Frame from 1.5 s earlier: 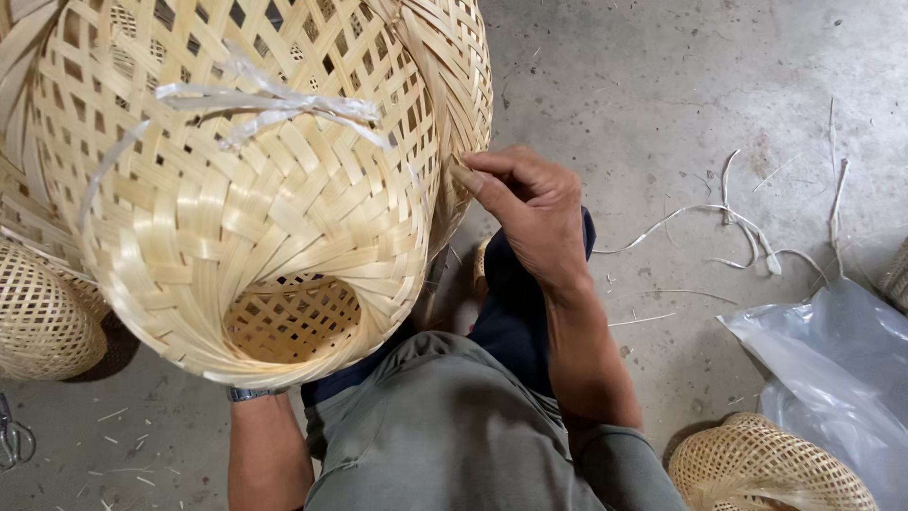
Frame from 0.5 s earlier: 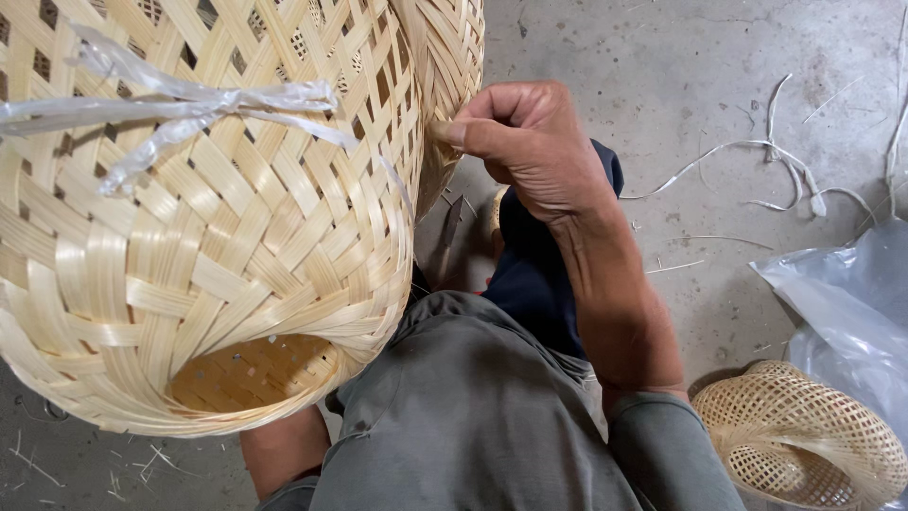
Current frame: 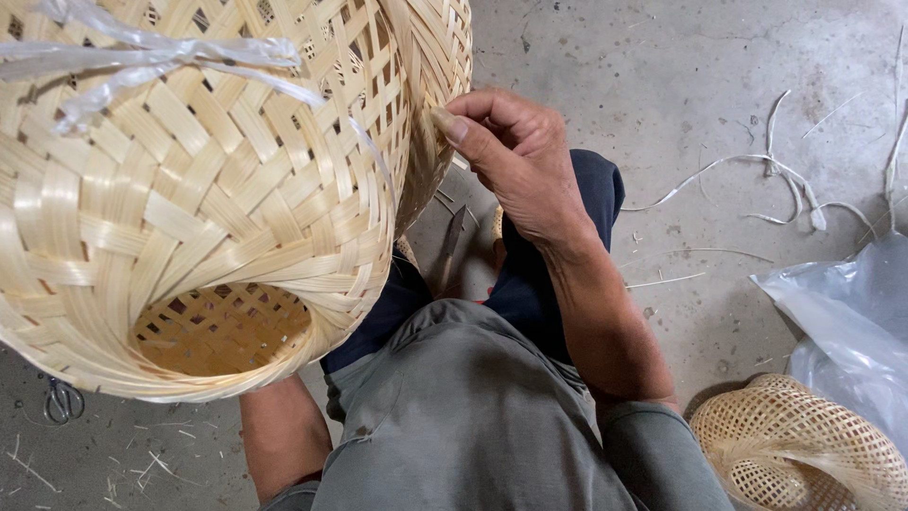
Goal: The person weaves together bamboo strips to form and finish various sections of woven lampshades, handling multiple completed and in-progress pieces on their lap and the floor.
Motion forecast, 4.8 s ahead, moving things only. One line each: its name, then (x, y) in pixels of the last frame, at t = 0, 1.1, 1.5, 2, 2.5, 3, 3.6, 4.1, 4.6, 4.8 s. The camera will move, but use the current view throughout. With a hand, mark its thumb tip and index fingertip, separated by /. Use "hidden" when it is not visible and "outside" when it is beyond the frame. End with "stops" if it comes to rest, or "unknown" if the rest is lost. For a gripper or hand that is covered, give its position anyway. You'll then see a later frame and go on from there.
woven bamboo lampshade: (220, 163) (177, 152) (169, 161) (178, 188) (168, 208) (239, 155) (223, 169) (223, 181) stops
right hand: (451, 124)/(440, 120) (407, 138)/(413, 127) (400, 144)/(409, 135) (390, 174)/(413, 145) (375, 226)/(413, 122) (383, 179)/(453, 102) (381, 208)/(451, 122) (379, 222)/(406, 163) (382, 215)/(387, 181) (377, 222)/(380, 179)

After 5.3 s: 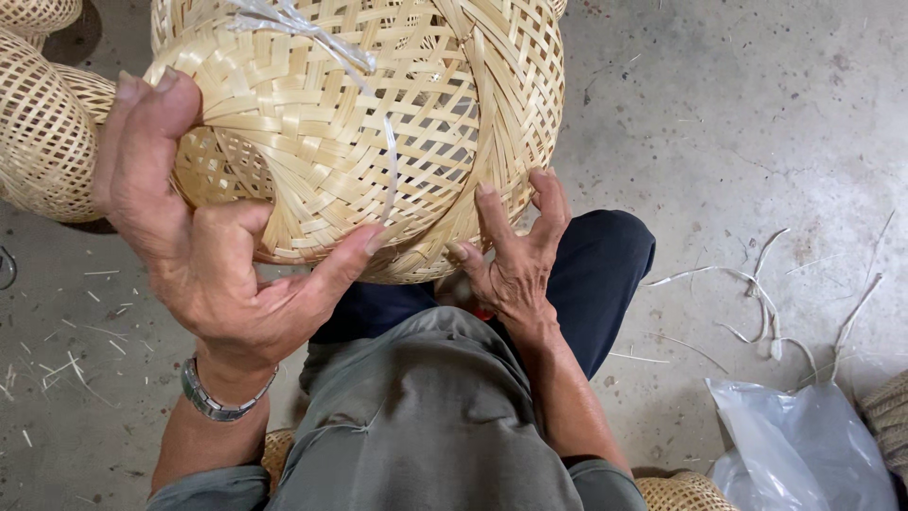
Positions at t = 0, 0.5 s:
left hand: (372, 240)/(272, 212) (362, 212)/(267, 188)
right hand: (453, 243)/(484, 191) (444, 228)/(479, 184)

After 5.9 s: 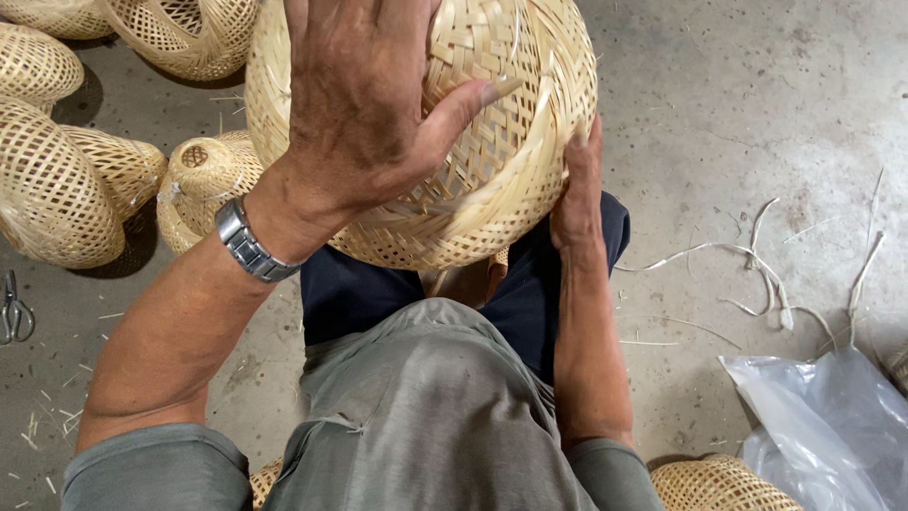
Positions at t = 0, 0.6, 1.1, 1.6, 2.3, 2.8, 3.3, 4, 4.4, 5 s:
woven bamboo lampshade: (447, 128) (449, 126) (460, 111) (464, 105) (469, 118) (501, 118) (483, 133) (475, 148) (472, 166) (512, 113)
left hand: (468, 101)/(436, 1) (468, 120)/(428, 42) (474, 159)/(436, 83) (475, 186)/(445, 116) (490, 115)/(465, 32) (534, 131)/(501, 36) (518, 50)/(476, 31) (508, 113)/(462, 73) unknown
right hand: (574, 136)/(581, 98) (563, 130)/(583, 96) (576, 125)/(575, 101) (584, 128)/(603, 101) (530, 177)/(613, 139) (527, 193)/(614, 141) (599, 179)/(613, 146) (585, 159)/(610, 129) (590, 164)/(624, 144) (648, 228)/(594, 183)

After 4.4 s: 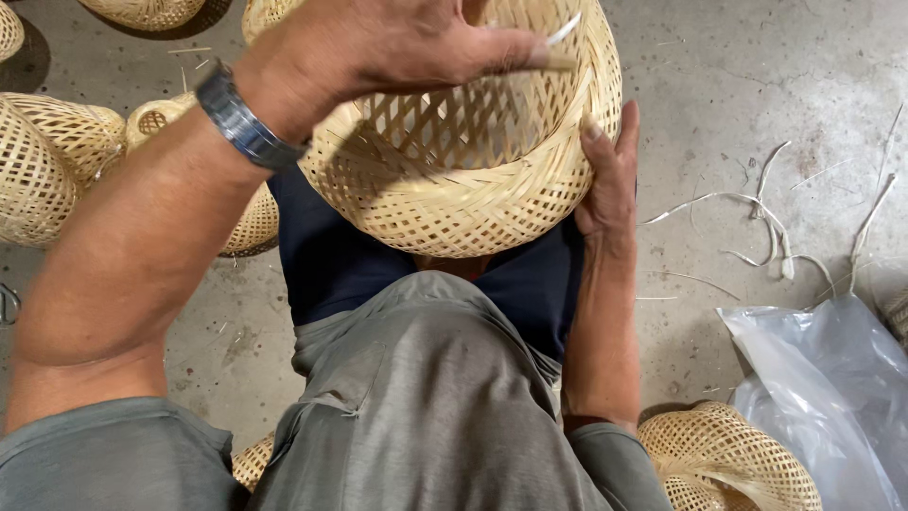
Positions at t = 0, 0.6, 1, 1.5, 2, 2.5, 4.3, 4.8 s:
woven bamboo lampshade: (461, 135) (501, 73) (466, 44) (437, 36) (461, 59) (547, 11) (890, 424) outside
right hand: (588, 130)/(624, 106) (648, 198)/(591, 150) (598, 176)/(589, 147) (485, 261)/(565, 153) (497, 252)/(579, 172) (591, 213)/(625, 170) outside outside

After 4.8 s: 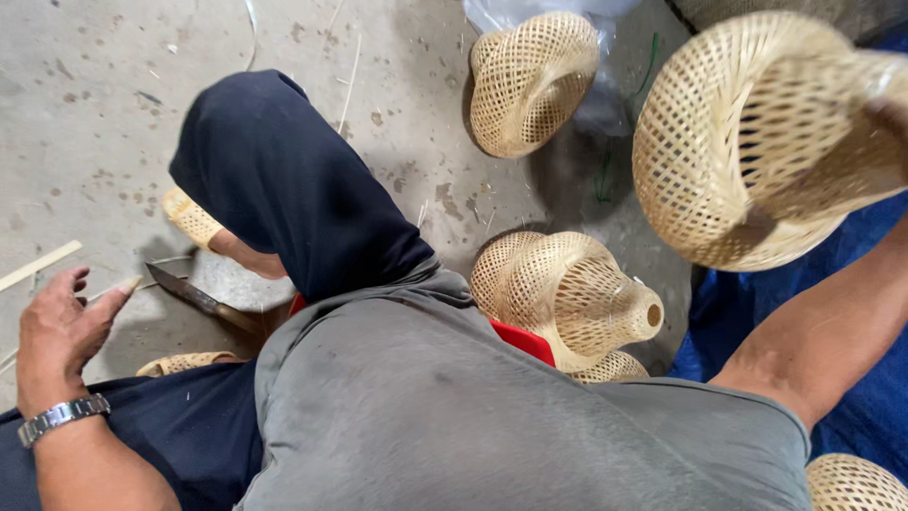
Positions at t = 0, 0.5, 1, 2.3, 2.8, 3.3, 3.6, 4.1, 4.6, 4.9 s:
woven bamboo lampshade: (766, 142) (717, 268) (631, 305) hidden hidden hidden hidden hidden hidden hidden
left hand: (127, 290)/(81, 275) (124, 286)/(68, 271) (119, 261)/(68, 247) outside outside outside outside outside outside outside
right hand: (761, 163)/(830, 146) (733, 258)/(776, 293) (701, 298)/(734, 349) (116, 266)/(87, 216) (84, 276)/(45, 223) outside outside outside outside outside

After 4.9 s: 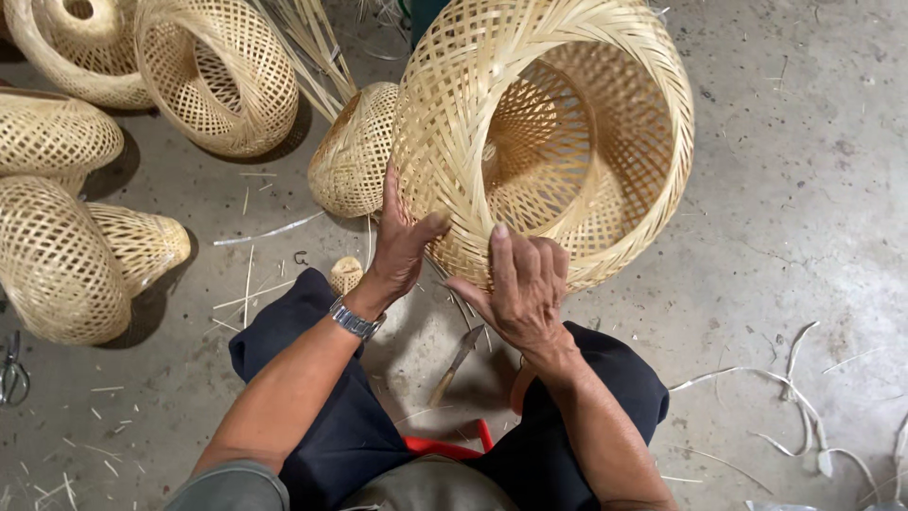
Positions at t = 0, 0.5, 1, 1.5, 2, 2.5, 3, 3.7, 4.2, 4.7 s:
woven bamboo lampshade: (543, 142) (544, 161) (540, 185) (518, 181) (517, 157) (521, 158) (532, 159) (539, 165) stops
left hand: (435, 216)/(399, 152) (422, 198)/(403, 145) (421, 180)/(390, 133) (433, 176)/(384, 122) (436, 180)/(369, 123) (436, 182)/(372, 129) (425, 180)/(368, 131) (460, 200)/(383, 133) (451, 206)/(382, 144) (474, 214)/(386, 157)
right hand: (447, 283)/(498, 225) (700, 199)/(694, 160) (653, 198)/(699, 172) (629, 199)/(691, 164) (588, 223)/(692, 164) (588, 221)/(691, 166) (598, 215)/(696, 165) (607, 202)/(688, 168) (605, 194)/(687, 173) (599, 195)/(680, 177)

